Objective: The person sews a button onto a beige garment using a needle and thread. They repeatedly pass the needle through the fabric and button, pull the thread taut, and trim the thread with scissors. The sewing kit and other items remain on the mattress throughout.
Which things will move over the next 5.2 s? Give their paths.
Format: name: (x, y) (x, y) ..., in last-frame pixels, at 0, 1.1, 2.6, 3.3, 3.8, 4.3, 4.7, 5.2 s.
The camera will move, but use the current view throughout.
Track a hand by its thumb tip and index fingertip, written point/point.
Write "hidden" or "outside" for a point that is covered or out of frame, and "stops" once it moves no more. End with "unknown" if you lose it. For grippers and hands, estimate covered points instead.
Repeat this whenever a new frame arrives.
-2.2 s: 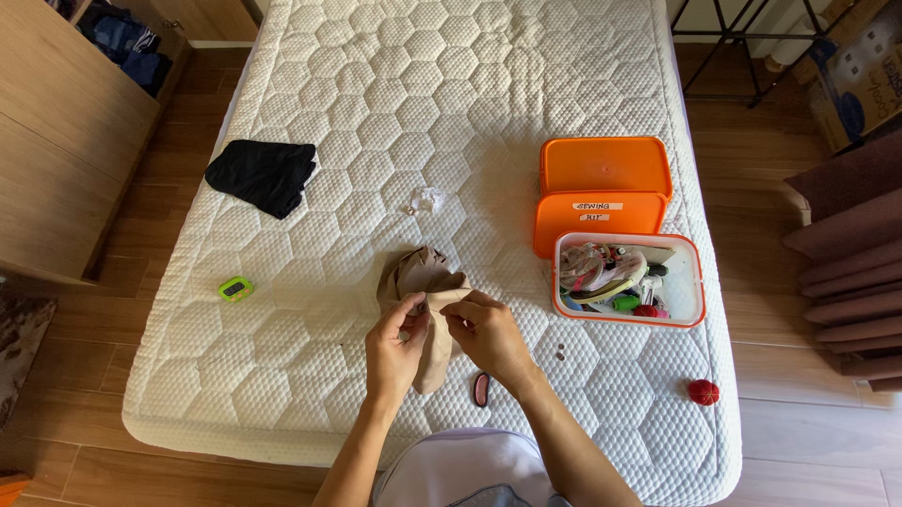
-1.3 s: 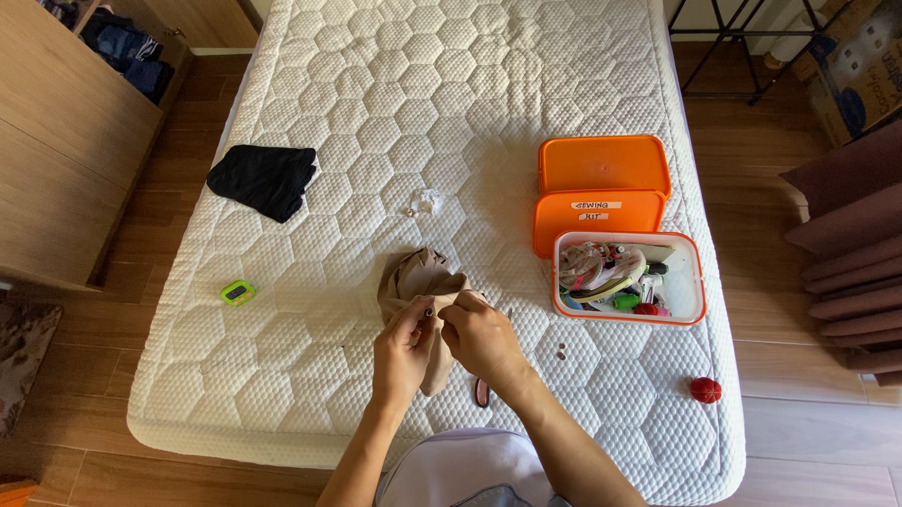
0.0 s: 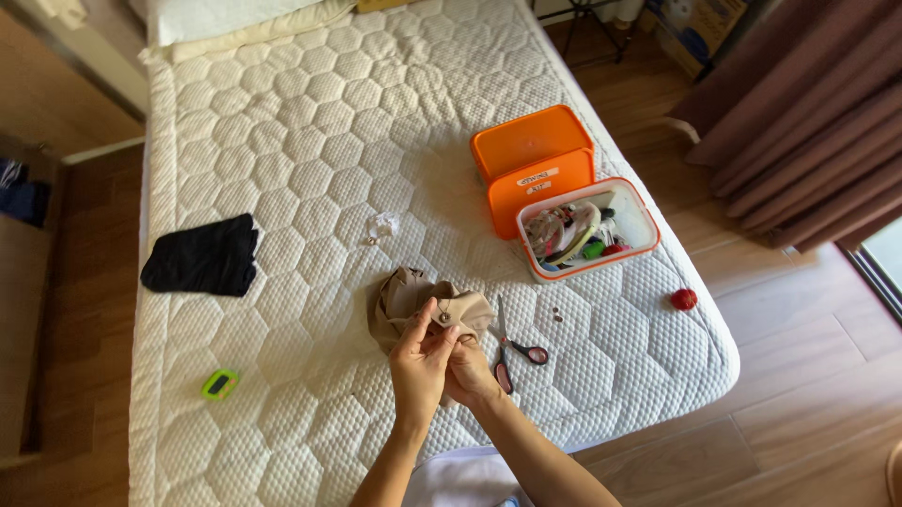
sewing needle with thread: hidden (530, 358) (638, 366) hidden hidden hidden hidden hidden
left hand: (453, 329)/(433, 299) (441, 328)/(429, 294) (443, 309)/(426, 279) (451, 321)/(436, 285) (454, 324)/(439, 290) (456, 331)/(443, 296) (457, 334)/(447, 301) (460, 338)/(452, 306)
right hand: (438, 335)/(430, 318) (542, 374)/(537, 366) (658, 373)/(645, 366) (421, 354)/(416, 335) (444, 334)/(444, 321) (446, 334)/(448, 323) (453, 345)/(449, 327) (453, 334)/(451, 323)

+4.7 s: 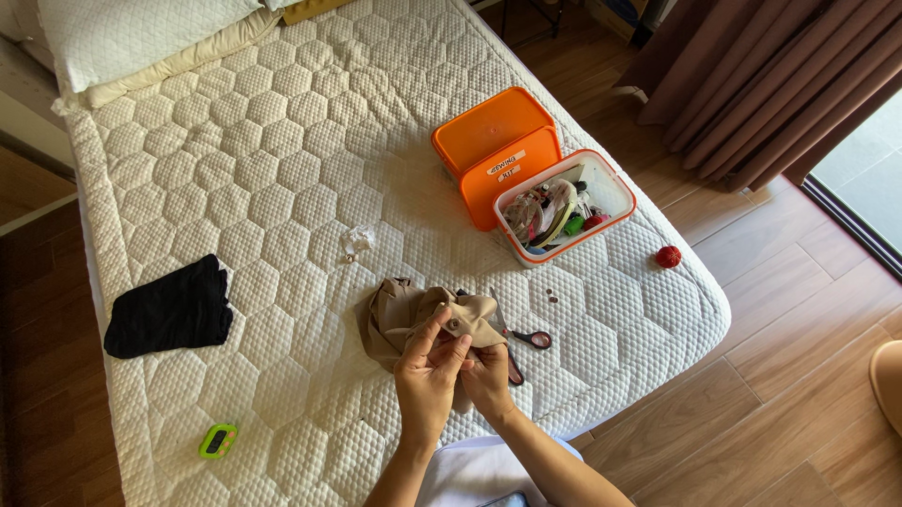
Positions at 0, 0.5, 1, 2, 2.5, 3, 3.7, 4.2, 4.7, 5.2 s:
right hand: (460, 352)/(450, 335) (456, 341)/(452, 330) (461, 344)/(458, 336) (463, 343)/(458, 338) (463, 337)/(461, 337) (461, 338)/(459, 341) (467, 336)/(460, 339) (461, 334)/(461, 342) (458, 344)/(449, 335) (486, 321)/(485, 304)

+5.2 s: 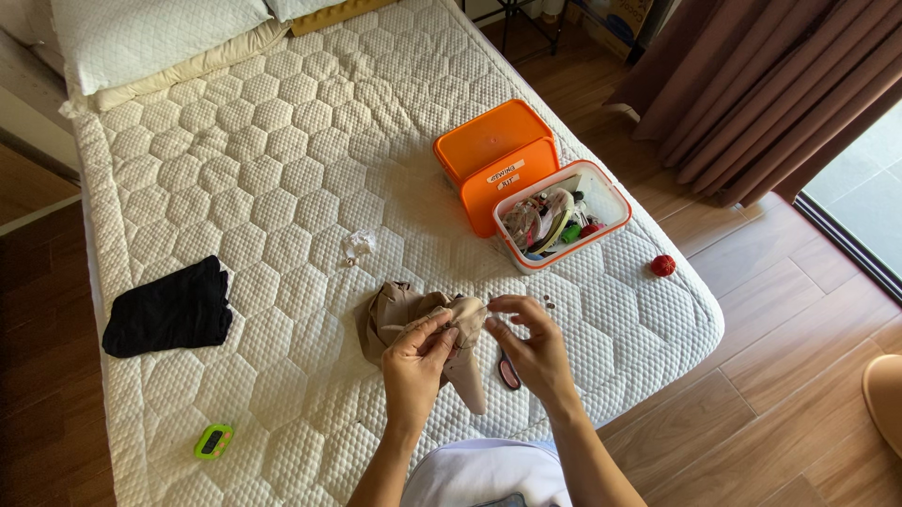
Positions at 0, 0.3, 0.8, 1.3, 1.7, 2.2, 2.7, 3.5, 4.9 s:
sewing needle with thread: (486, 311) (489, 312) (468, 336) (466, 321) (452, 317) (541, 272) (667, 268) (684, 269) (454, 316)
left hand: (452, 332)/(449, 312) (453, 331)/(452, 310) (454, 330)/(451, 310) (456, 337)/(452, 313) (455, 337)/(453, 315) (444, 334)/(440, 310) (433, 329)/(427, 306) stops
right hand: (484, 324)/(483, 308) (508, 323)/(493, 317) (476, 341)/(469, 332) (473, 334)/(470, 324) (460, 327)/(457, 322) (551, 279)/(543, 282) (686, 270)/(678, 259) (707, 266)/(704, 268) (465, 320)/(462, 313)

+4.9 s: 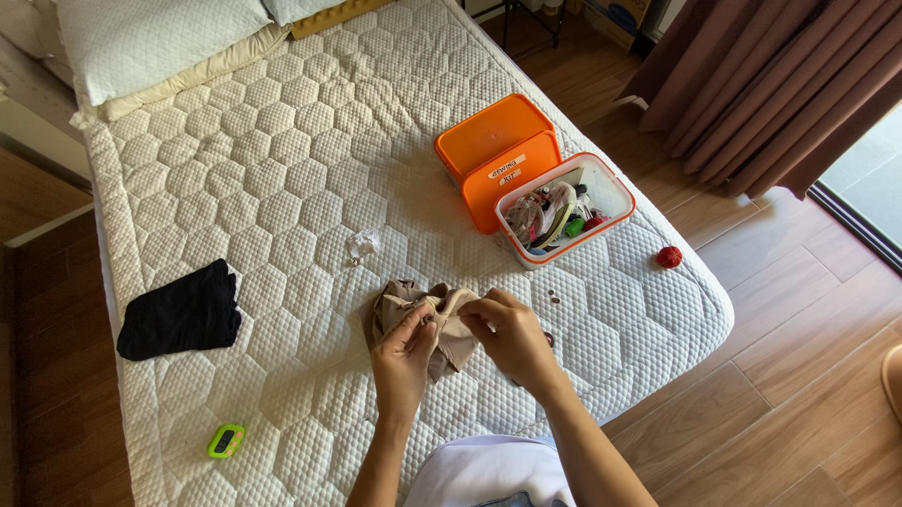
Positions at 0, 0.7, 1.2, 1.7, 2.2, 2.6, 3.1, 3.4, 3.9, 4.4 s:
sewing needle with thread: (457, 314) (442, 320) (443, 315) hidden hidden hidden hidden (475, 373) (513, 366) (570, 392)
left hand: (433, 326)/(429, 305) (438, 328)/(434, 307) (445, 329)/(439, 307) (442, 324)/(433, 301) (453, 325)/(443, 299) (456, 324)/(446, 299) (454, 323)/(444, 298) (438, 314)/(425, 289) stops
right hand: (467, 319)/(464, 312) (450, 329)/(447, 321) (447, 321)/(451, 312) (441, 424)/(433, 419) (455, 320)/(431, 315) (452, 313)/(441, 308) (440, 360)/(431, 340) (476, 383)/(477, 378) (521, 374)/(525, 381) (585, 385)/(589, 382)

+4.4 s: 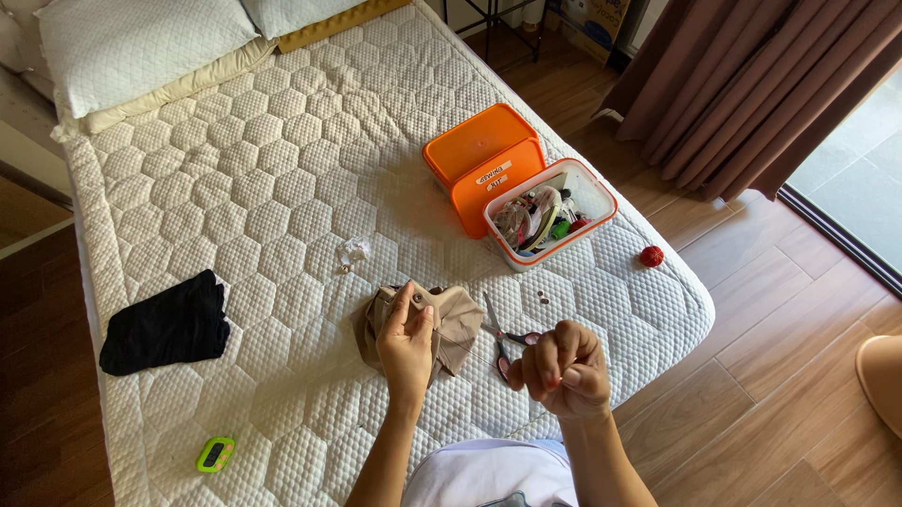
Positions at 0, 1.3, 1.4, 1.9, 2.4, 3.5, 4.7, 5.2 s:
sewing needle with thread: (555, 380) (489, 426) (449, 422) hidden hidden hidden hidden hidden
left hand: (430, 309)/(412, 283) (429, 312)/(411, 284) (432, 316)/(413, 287) (441, 321)/(422, 292) (449, 326)/(428, 296) (455, 330)/(437, 298) (449, 328)/(441, 303) (452, 330)/(446, 311)
right hand: (569, 372)/(573, 370) (498, 421)/(497, 427) (453, 421)/(455, 428) (434, 321)/(426, 307) (437, 337)/(438, 318) (449, 330)/(444, 323) (455, 336)/(447, 341) (458, 336)/(450, 337)

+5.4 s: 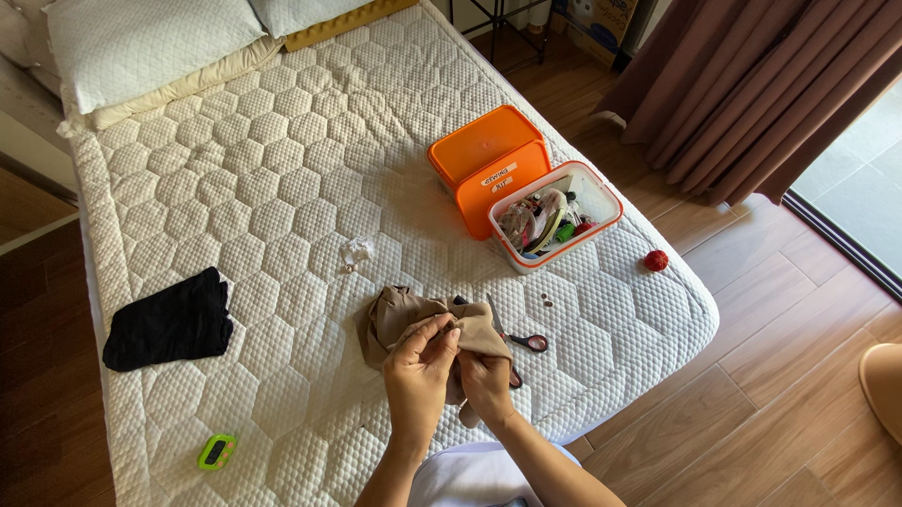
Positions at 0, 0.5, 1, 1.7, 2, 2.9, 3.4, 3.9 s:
sewing needle with thread: hidden hidden hidden hidden hidden hidden (464, 333) (464, 309)
right hand: (461, 339)/(453, 339) (464, 339)/(459, 337) (465, 339)/(460, 336) (461, 340)/(457, 343) (463, 341)/(458, 342) (469, 337)/(464, 328) (469, 348)/(468, 341) (471, 313)/(471, 307)

